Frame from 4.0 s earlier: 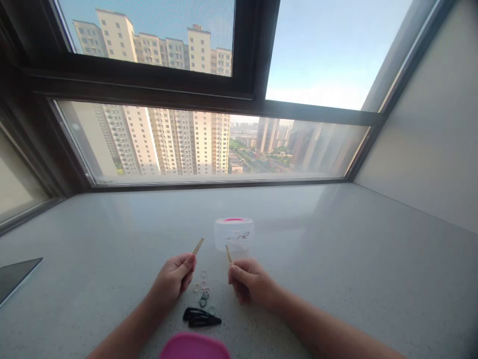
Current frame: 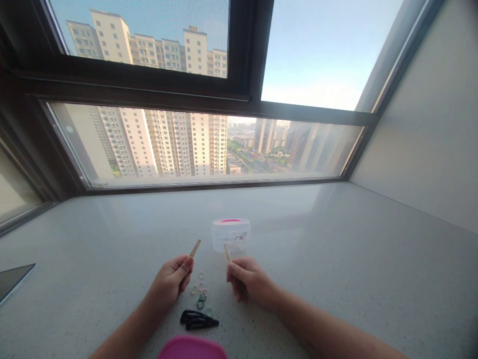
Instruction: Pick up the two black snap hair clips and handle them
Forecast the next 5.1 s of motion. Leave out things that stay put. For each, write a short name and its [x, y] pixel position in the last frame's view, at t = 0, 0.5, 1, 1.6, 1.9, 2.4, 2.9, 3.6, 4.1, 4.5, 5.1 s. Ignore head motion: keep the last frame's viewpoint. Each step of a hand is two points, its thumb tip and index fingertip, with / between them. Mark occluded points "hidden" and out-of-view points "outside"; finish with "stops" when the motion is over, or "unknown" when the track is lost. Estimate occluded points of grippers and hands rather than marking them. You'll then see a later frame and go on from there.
beige hair clip: [195, 248] [194, 248] [196, 249] [197, 250] [197, 249] [198, 251] [199, 251] [210, 246] [225, 241] hidden hidden
beige hair clip: [227, 253] [227, 254] [226, 254] [226, 254] [226, 255] [224, 257] [223, 259] [226, 246] [229, 241] hidden hidden
left hand: [195, 257]/[191, 275] [195, 256]/[190, 275] [195, 257]/[192, 275] [196, 258]/[193, 276] [196, 258]/[191, 277] [197, 258]/[193, 276] [198, 258]/[196, 276] [211, 250]/[206, 269] [226, 235]/[223, 254] [226, 233]/[224, 254] [200, 273]/[195, 279]
right hand: [229, 265]/[229, 281] [228, 265]/[229, 281] [229, 265]/[230, 282] [228, 267]/[228, 283] [227, 269]/[227, 283] [226, 270]/[227, 285] [224, 273]/[226, 287] [227, 251]/[225, 267] [232, 239]/[229, 256] [234, 238]/[229, 255] [214, 284]/[218, 282]

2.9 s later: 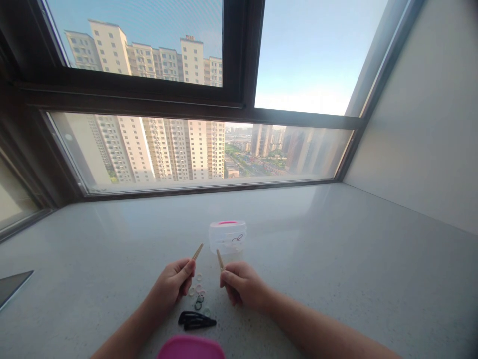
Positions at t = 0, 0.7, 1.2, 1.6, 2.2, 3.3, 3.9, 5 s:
beige hair clip: [197, 253] [208, 248] [223, 243] hidden hidden hidden hidden hidden
beige hair clip: [220, 260] [223, 247] [226, 243] hidden hidden hidden hidden hidden
black snap hair clip: [190, 317] [190, 317] [190, 317] [190, 317] [190, 317] [196, 288] [207, 266] [191, 264]
black snap hair clip: [200, 323] [200, 323] [200, 323] [200, 323] [200, 323] [209, 286] [220, 267] [226, 268]
left hand: [196, 260]/[194, 278] [208, 252]/[204, 271] [223, 237]/[221, 256] [223, 235]/[221, 256] [199, 274]/[194, 280] [203, 293]/[201, 293] [214, 272]/[215, 279] [197, 262]/[196, 266]
right hand: [222, 274]/[223, 287] [224, 252]/[223, 268] [230, 241]/[226, 258] [231, 240]/[226, 256] [212, 284]/[216, 282] [217, 286]/[216, 284] [216, 278]/[212, 284] [223, 278]/[221, 266]

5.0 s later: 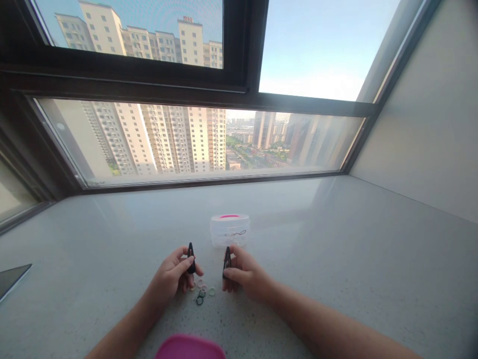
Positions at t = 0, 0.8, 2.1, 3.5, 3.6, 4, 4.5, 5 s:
right hand: [224, 273]/[222, 261] [226, 263]/[222, 254] [221, 273]/[218, 257] [222, 269]/[224, 279] [222, 269]/[222, 279] [220, 271]/[216, 273] [220, 274]/[221, 265] [220, 276]/[221, 267]

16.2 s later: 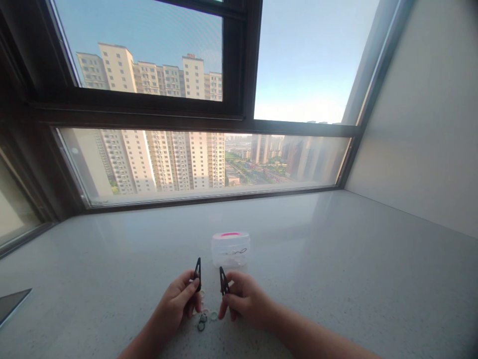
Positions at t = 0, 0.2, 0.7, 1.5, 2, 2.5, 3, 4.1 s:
left hand: [204, 278]/[203, 286] [204, 278]/[203, 287] [206, 281]/[205, 287] [203, 279]/[205, 280] stops
right hand: [224, 302]/[220, 291] [224, 303]/[219, 289] [222, 289]/[220, 289] [224, 291]/[222, 279] [224, 293]/[222, 281] stops

